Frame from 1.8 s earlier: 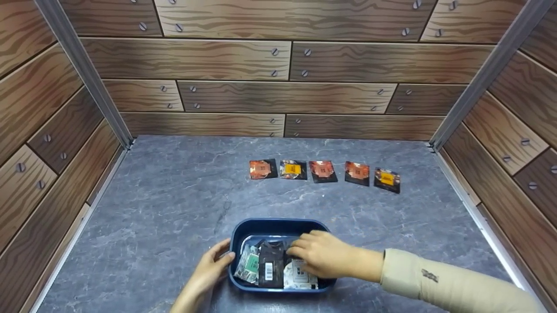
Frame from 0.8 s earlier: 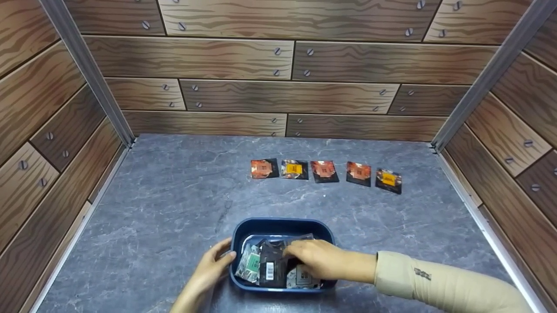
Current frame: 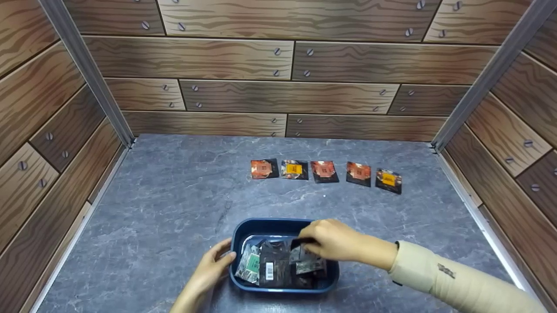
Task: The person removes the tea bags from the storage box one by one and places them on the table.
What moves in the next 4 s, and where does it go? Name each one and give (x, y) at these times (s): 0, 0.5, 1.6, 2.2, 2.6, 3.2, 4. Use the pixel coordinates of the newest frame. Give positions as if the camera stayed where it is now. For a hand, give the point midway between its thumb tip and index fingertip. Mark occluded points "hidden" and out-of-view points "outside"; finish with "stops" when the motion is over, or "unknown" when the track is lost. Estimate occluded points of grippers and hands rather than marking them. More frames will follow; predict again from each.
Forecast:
black tea bag with barcode: (304, 250) (317, 223) (377, 177) (409, 183) (412, 188) stops
right hand: (309, 246) (323, 220) (387, 176) (423, 186) (422, 193) (419, 199) (390, 191)

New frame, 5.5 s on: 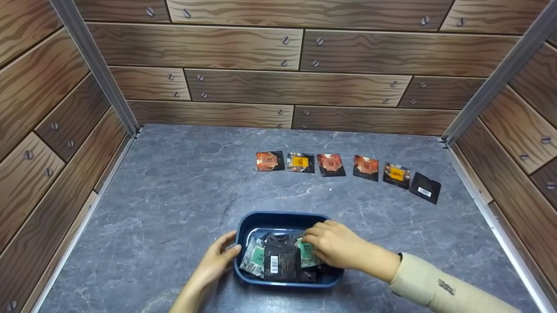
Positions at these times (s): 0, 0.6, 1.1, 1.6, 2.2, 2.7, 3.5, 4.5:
green-label tea bag: (307, 253) (306, 254) (304, 245) (299, 245) (299, 242) (290, 224) (274, 182) (269, 177)
right hand: (314, 247) (312, 254) (311, 252) (312, 246) (308, 240) (298, 223) (286, 184) (283, 181)

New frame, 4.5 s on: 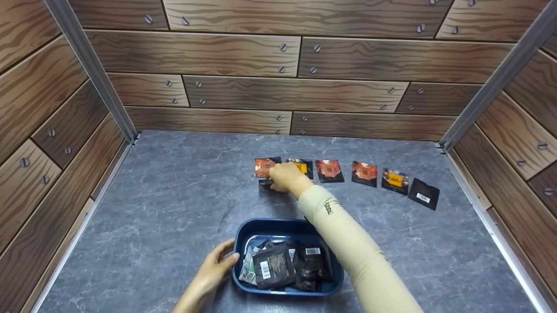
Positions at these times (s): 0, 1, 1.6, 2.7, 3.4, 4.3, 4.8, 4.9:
black tea bag with barcode: (274, 267) (274, 267) (272, 268) (264, 262) (279, 245) (297, 193) (301, 180) (301, 180)
right hand: (282, 187) (280, 211) (280, 257) (280, 271) (284, 240) (310, 192) (313, 180) (314, 180)

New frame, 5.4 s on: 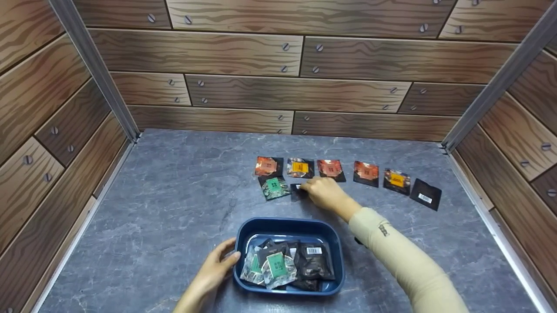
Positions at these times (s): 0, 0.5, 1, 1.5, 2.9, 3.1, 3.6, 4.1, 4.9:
green-label tea bag: (278, 264) (278, 264) (278, 264) (278, 264) (271, 267) (271, 266) (273, 260) (272, 254) (294, 208)
right hand: (312, 192) (313, 201) (313, 197) (303, 223) (282, 272) (282, 273) (284, 270) (282, 262) (307, 213)

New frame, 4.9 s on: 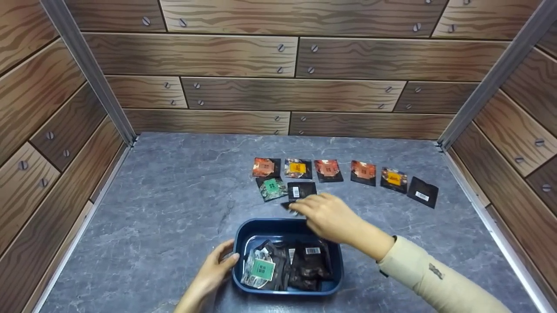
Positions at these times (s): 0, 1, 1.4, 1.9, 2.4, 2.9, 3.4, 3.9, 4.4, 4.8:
green-label tea bag: (292, 208) (326, 186) (327, 190) (328, 194) (328, 194) (333, 195) stops
right hand: (305, 213) (335, 190) (336, 194) (334, 201) (332, 201) (323, 216) (308, 246) (314, 266) (318, 268) (319, 260)

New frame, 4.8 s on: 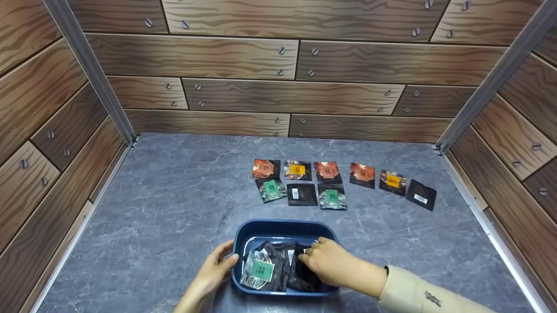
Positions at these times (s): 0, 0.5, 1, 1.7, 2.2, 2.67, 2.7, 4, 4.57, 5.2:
crinkled black tea bag: (306, 262) (305, 251) (316, 232) (350, 198) (359, 186) (358, 195) (358, 195) (359, 196) (364, 198) (364, 198)
right hand: (318, 262) (311, 250) (323, 233) (355, 202) (367, 193) (367, 197) (367, 197) (362, 206) (333, 225) (312, 256)

